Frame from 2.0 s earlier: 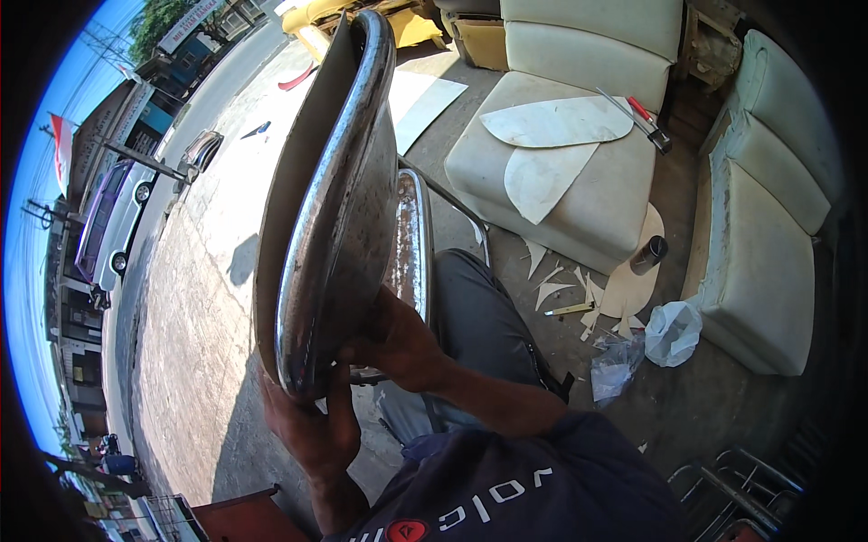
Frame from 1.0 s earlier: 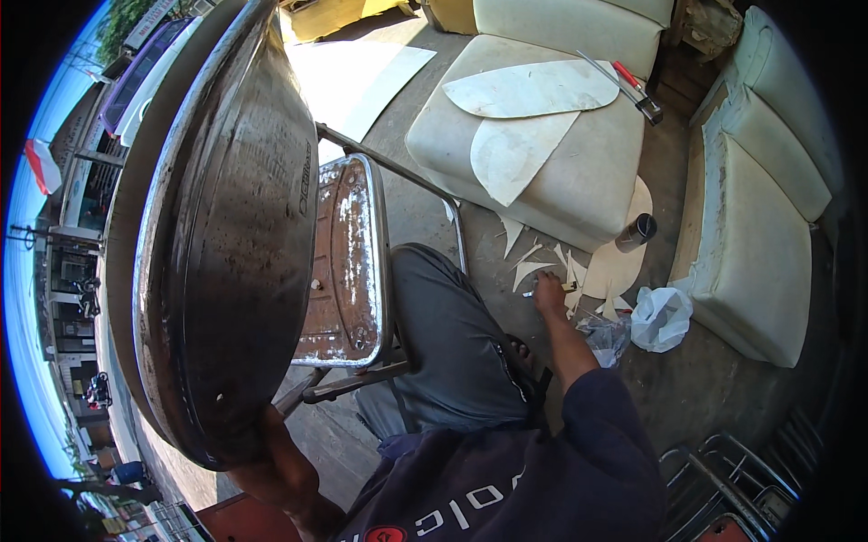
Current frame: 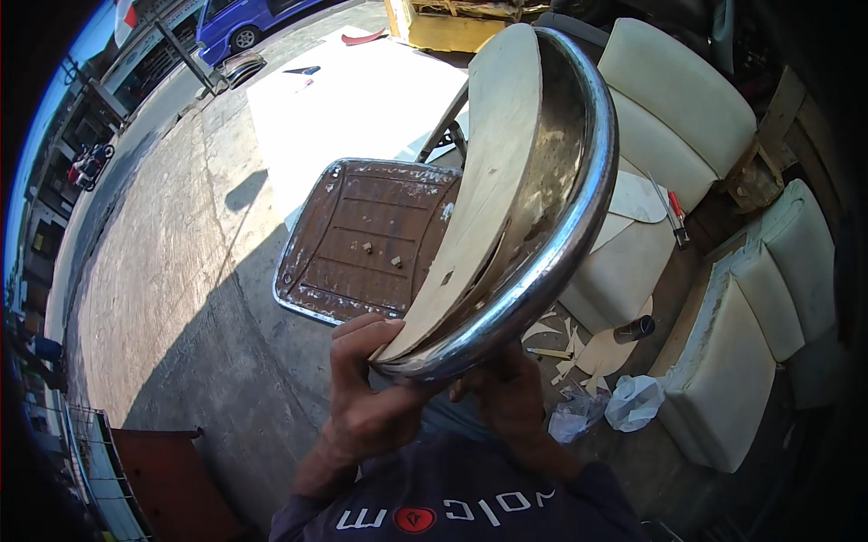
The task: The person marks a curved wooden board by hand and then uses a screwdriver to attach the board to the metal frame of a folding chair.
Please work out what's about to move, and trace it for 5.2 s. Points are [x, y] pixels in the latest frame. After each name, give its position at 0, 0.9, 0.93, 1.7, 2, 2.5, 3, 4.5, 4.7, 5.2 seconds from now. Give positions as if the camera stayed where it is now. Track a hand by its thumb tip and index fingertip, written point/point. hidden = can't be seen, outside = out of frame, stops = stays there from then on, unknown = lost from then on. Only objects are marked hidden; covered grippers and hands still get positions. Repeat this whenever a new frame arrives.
brown metal folding chair with chrome frame: [387, 251] [457, 260] [459, 260] [437, 235] [431, 236] [406, 228] [328, 254] [326, 247] [327, 247] [318, 253]
curved plywood board with a hole: [486, 196] [408, 179] [408, 179] hidden hidden [507, 157] [473, 174] [470, 177] [485, 157] [484, 151]
left hand: [426, 379]/[442, 373] [397, 359]/[364, 325] [397, 356]/[360, 323] [342, 357]/[299, 325] [344, 355]/[300, 322] [425, 332]/[406, 321] [472, 346]/[428, 318] [458, 352]/[421, 305] [452, 352]/[428, 308] [459, 350]/[438, 308]
right hand: [464, 378]/[463, 352] [542, 298]/[545, 292] [541, 299]/[544, 293] [545, 317]/[553, 302] [544, 311]/[552, 300] [599, 259]/[591, 260] [599, 242]/[530, 153] [485, 338]/[478, 247] [499, 341]/[517, 257] [501, 322]/[519, 248]

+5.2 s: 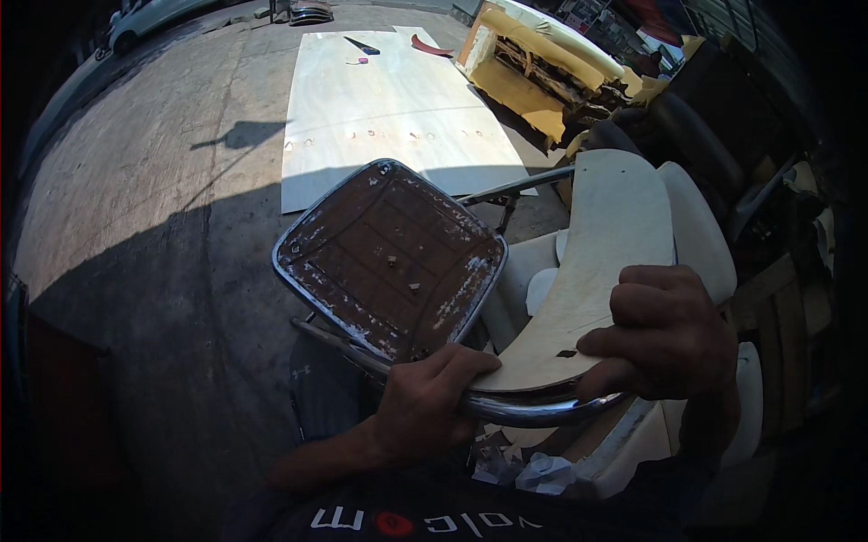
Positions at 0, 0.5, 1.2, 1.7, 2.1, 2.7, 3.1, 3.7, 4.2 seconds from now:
curved plywood board with a hole: [599, 268] [598, 269] [607, 268] [621, 280] [616, 275] [628, 283] [623, 276] [625, 279] [615, 279]
left hand: [484, 401]/[493, 364] [488, 394]/[487, 362] [485, 397]/[489, 359] [487, 394]/[487, 362] [489, 389]/[489, 356] [492, 400]/[492, 368] [491, 398]/[489, 364] [500, 401]/[494, 376] [498, 423]/[487, 392]
right hand: [580, 397]/[605, 351] [579, 404]/[601, 359] [570, 402]/[613, 362] [569, 420]/[619, 378] [571, 406]/[621, 368] [575, 425]/[615, 382] [557, 417]/[599, 361] [580, 440]/[614, 386] [572, 375]/[559, 375]

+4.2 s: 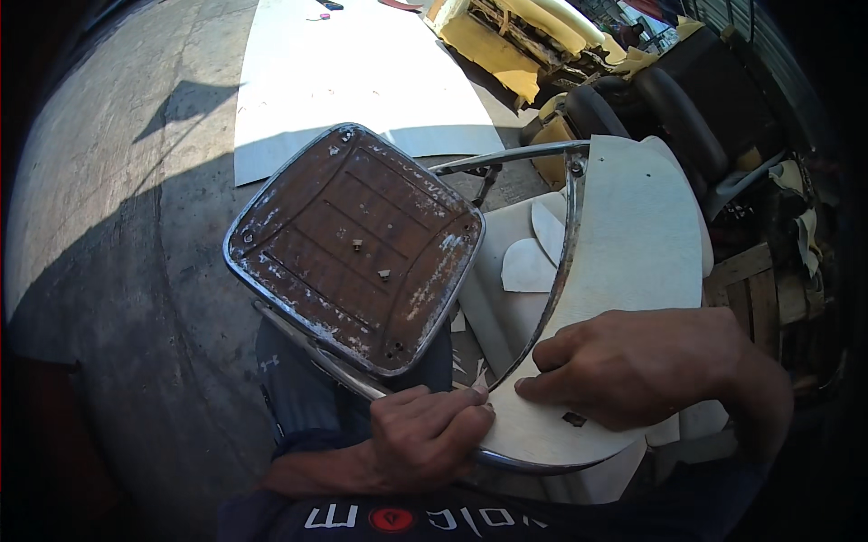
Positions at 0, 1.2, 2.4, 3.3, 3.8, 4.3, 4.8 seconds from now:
brown metal folding chair with chrome frame: [369, 253] [354, 255] [346, 261] stops
curved plywood board with a hole: [624, 291] [613, 296] [611, 293] [612, 296] [620, 286] [621, 292] [610, 277]
left hand: [491, 438]/[481, 413] [468, 445]/[470, 420] [464, 429]/[460, 415] [468, 421]/[455, 416] [465, 417]/[453, 414] [469, 412]/[454, 411] [473, 420]/[454, 409]
right hand: [574, 398]/[558, 392] [498, 402]/[484, 380] [497, 415]/[492, 398] [480, 413]/[512, 392] [492, 407]/[496, 393] [470, 398]/[513, 387] [503, 416]/[519, 362]

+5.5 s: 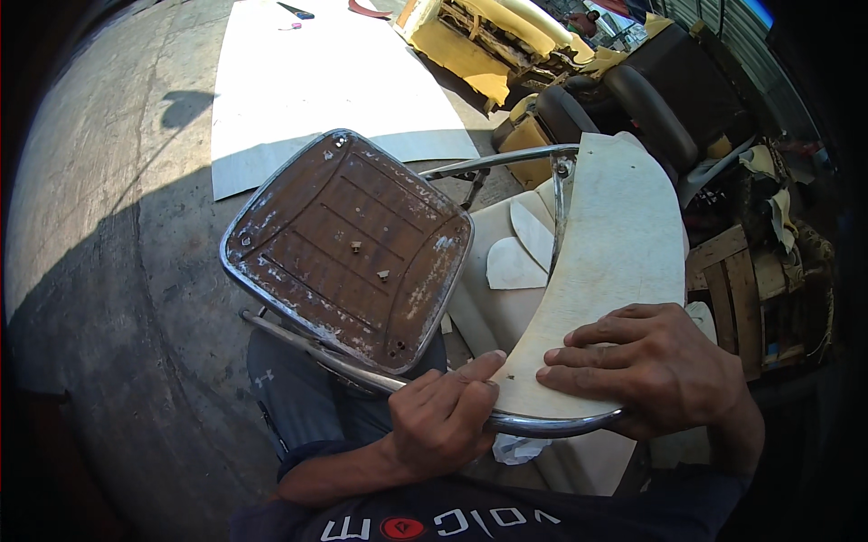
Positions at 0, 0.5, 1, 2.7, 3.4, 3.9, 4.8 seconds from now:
brown metal folding chair with chrome frame: [362, 255] [369, 252] [383, 255] [430, 279] [461, 250] [392, 227] [363, 258]
curved plywood board with a hole: [610, 271] [621, 281] [622, 283] [406, 96] [582, 282] [602, 280] [599, 242]
left hand: [495, 406]/[484, 393] [499, 426]/[489, 398] [490, 413]/[494, 386] [324, 367]/[304, 324] [483, 422]/[460, 403] [500, 416]/[487, 405] [519, 394]/[506, 404]
right hand: [587, 414]/[550, 376] [588, 410]/[556, 384] [588, 409]/[562, 381] [426, 370]/[425, 364] [408, 342]/[405, 338] [537, 322]/[535, 320] [546, 373]/[526, 366]

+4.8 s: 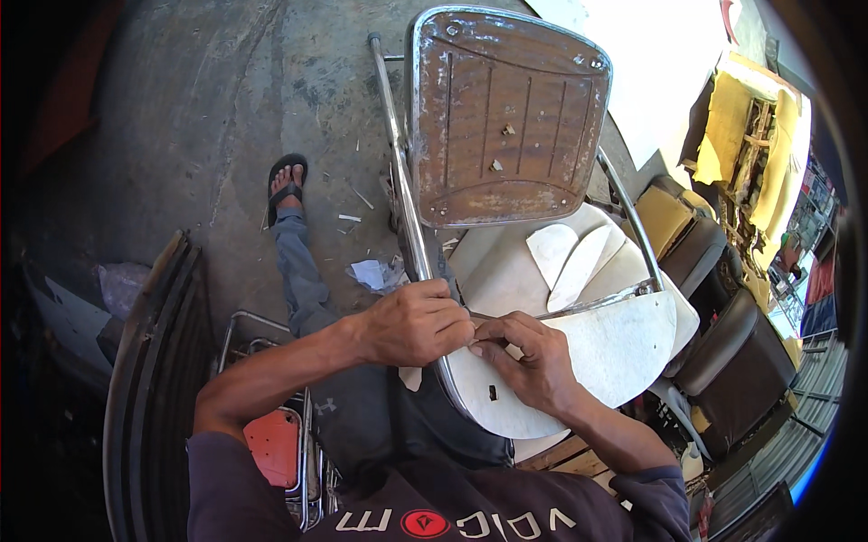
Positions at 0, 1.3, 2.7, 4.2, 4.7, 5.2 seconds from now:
brown metal folding chair with chrome frame: [507, 156] [498, 151] [488, 145] [524, 163] [518, 152] [518, 146]
curved plywood board with a hole: [586, 359] [590, 357] [589, 359] [551, 371] [562, 361] [559, 360]
left hand: [458, 336]/[447, 333] [471, 341]/[452, 335] [457, 335]/[460, 333] [447, 350]/[437, 339] [462, 350]/[450, 339] [460, 350]/[443, 341]
right hand: [481, 350]/[481, 335] [486, 346]/[486, 332] [499, 327]/[521, 345] [445, 351]/[443, 339] [464, 347]/[457, 342] [445, 275]/[423, 263]

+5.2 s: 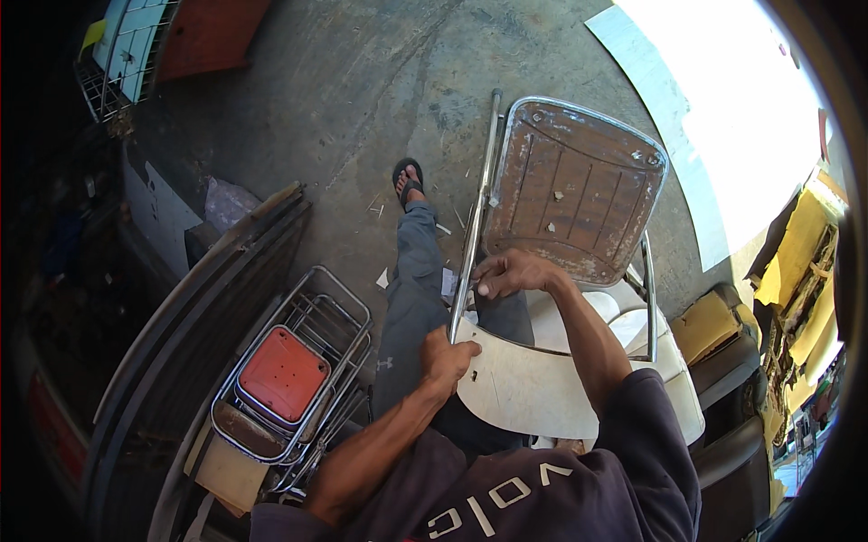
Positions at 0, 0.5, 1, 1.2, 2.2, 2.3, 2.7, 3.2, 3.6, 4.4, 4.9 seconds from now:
curved plywood board with a hole: [542, 389] [540, 391] [562, 385] [563, 386] [552, 392] [550, 393] [553, 390] [557, 391] stops
right hand: [485, 291]/[476, 279] [507, 222]/[501, 209] [486, 341]/[483, 329] [491, 341]/[487, 330] [477, 329]/[483, 329] [474, 327]/[482, 327] [482, 333]/[484, 326] [489, 343]/[485, 330] [486, 336]/[490, 336] [486, 326]/[495, 336] [486, 331]/[489, 330]

